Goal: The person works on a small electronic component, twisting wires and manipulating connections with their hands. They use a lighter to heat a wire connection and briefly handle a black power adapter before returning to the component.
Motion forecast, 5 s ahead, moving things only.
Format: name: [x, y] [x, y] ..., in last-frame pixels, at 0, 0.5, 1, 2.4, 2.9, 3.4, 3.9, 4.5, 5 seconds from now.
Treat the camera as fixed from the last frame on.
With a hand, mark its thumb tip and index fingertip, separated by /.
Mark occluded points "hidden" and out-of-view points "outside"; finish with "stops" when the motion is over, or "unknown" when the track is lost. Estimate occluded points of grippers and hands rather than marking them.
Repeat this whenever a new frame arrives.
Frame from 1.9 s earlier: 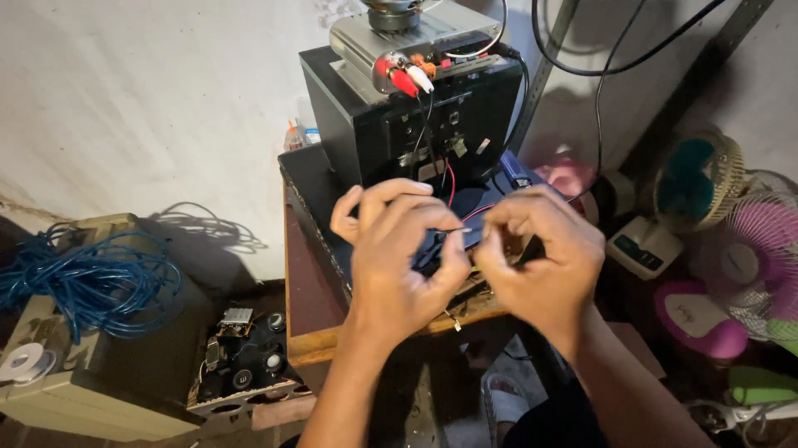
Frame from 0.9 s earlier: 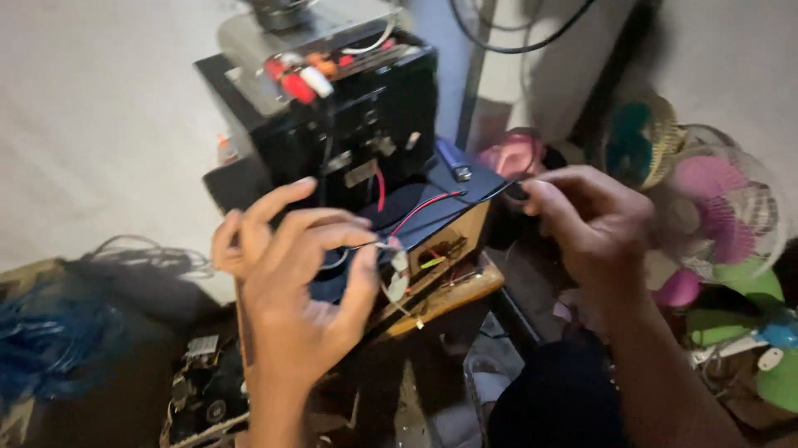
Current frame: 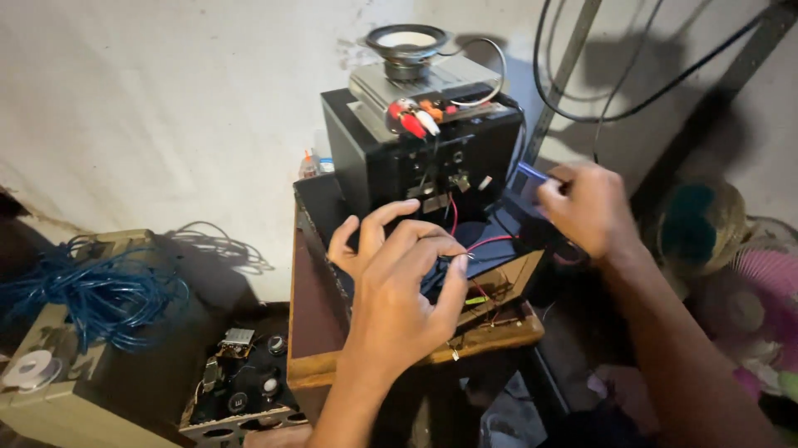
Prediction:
blue lighter: [535, 174] [562, 237] [535, 273] [530, 274] [501, 281] [488, 292] [481, 292] [538, 299] [519, 301]
small electronic component with wires: [466, 258] [448, 266] [470, 264] [464, 267] [469, 263] [445, 266] [446, 267] [471, 268] [450, 270]
right hand: [547, 190]/[550, 191] [598, 206]/[574, 209] [483, 265]/[482, 259] [481, 272]/[477, 274] [520, 246]/[480, 272] [488, 267]/[479, 307] [484, 265]/[475, 309] [502, 264]/[506, 240] [487, 260]/[485, 263]

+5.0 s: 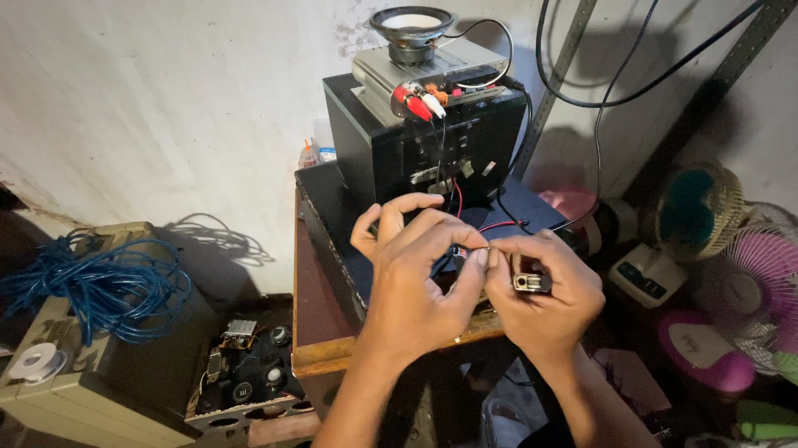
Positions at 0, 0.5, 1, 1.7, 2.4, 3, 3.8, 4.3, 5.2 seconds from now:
blue lighter: [531, 284] [572, 304] [474, 431] [477, 447] [539, 319] [502, 184] [520, 200] stops
small electronic component with wires: [461, 254] [460, 268] [466, 265] [471, 264] [480, 261] [468, 264] [452, 269] [456, 272] [469, 266]
left hand: [476, 253]/[478, 256] [450, 246]/[452, 252] [434, 244]/[434, 244] [448, 242]/[456, 239] [457, 242]/[465, 230] [438, 238]/[470, 225] [448, 239]/[460, 207] [454, 240]/[470, 231] [462, 241]/[465, 250]
right hand: [498, 244]/[496, 246] [531, 289]/[528, 295] [462, 445]/[450, 432] outside [527, 322]/[522, 331] [528, 182]/[517, 187] [521, 234]/[526, 220] [481, 242]/[484, 239] [484, 250]/[486, 240]

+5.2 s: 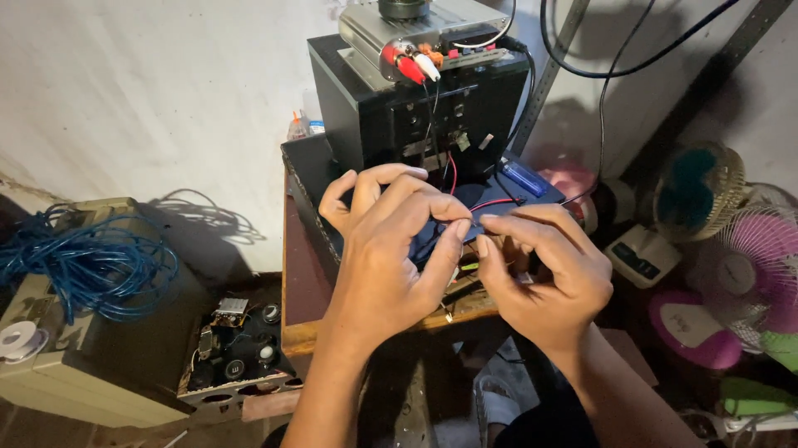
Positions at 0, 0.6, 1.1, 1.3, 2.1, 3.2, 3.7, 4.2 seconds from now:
right hand: [483, 230]/[485, 219] [483, 225]/[484, 223] [495, 224]/[490, 226] [482, 269]/[470, 277] [472, 226]/[483, 222] [478, 229]/[486, 223] [475, 226]/[476, 227] [479, 229]/[491, 219]

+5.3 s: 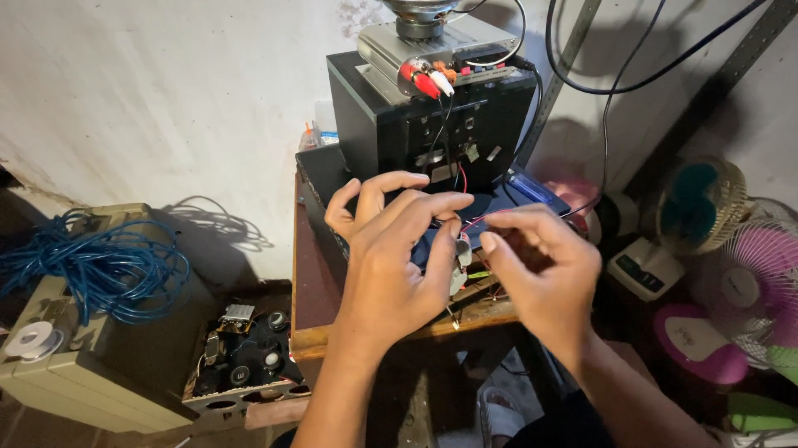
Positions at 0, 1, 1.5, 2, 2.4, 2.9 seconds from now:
left hand: [450, 220]/[470, 206] [433, 231]/[480, 205] [414, 238]/[472, 196] [442, 220]/[426, 223] [434, 236]/[439, 238] [443, 233]/[445, 254]
right hand: [483, 239]/[482, 227] [485, 241]/[485, 246] [493, 222]/[485, 218] [459, 237]/[456, 242] [443, 249]/[440, 246] [468, 226]/[459, 225]

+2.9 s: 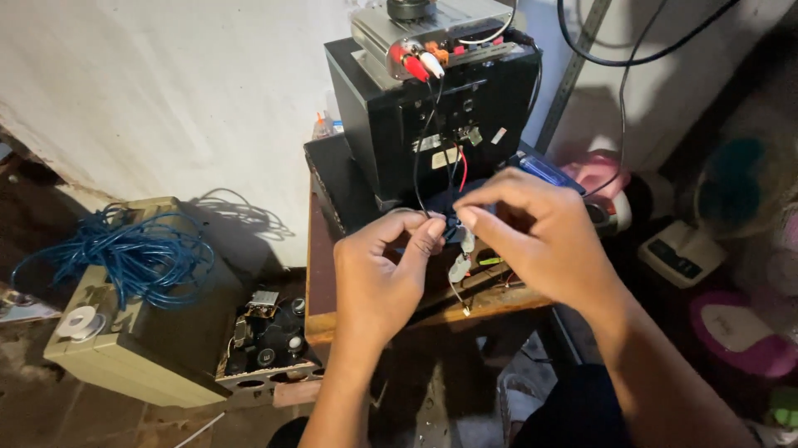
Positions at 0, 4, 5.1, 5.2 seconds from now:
black cable with metal-tipped plug: hidden outside [493, 67] [496, 70]
left hand: [437, 221]/[440, 242] [560, 320]/[568, 321] [446, 168]/[432, 172] [446, 187]/[433, 190]
right hand: [463, 213]/[455, 212] outside [497, 75]/[494, 91] [481, 87]/[494, 134]

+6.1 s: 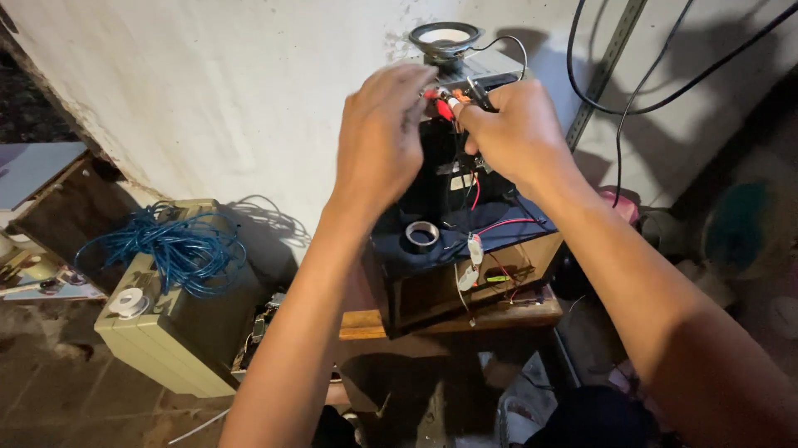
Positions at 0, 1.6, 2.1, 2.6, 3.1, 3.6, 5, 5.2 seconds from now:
black cable with metal-tipped plug: [480, 96] hidden [676, 279] [486, 112] [463, 104] [458, 107] stops
white alligator clip: [454, 105] hidden [378, 195] hidden hidden hidden hidden hidden
left hand: [408, 105]/[426, 80] [339, 218]/[334, 205] [386, 171]/[383, 158] [423, 85]/[432, 74] [421, 82]/[430, 72] [411, 85]/[428, 71] [474, 298]/[459, 280] [460, 297]/[453, 279]
right hand: [461, 113]/[471, 140] [652, 358]/[655, 366] [676, 291]/[671, 299] [494, 123]/[493, 120] [474, 112]/[477, 116] [467, 124]/[469, 115] [511, 257]/[505, 255] [523, 257]/[515, 256]

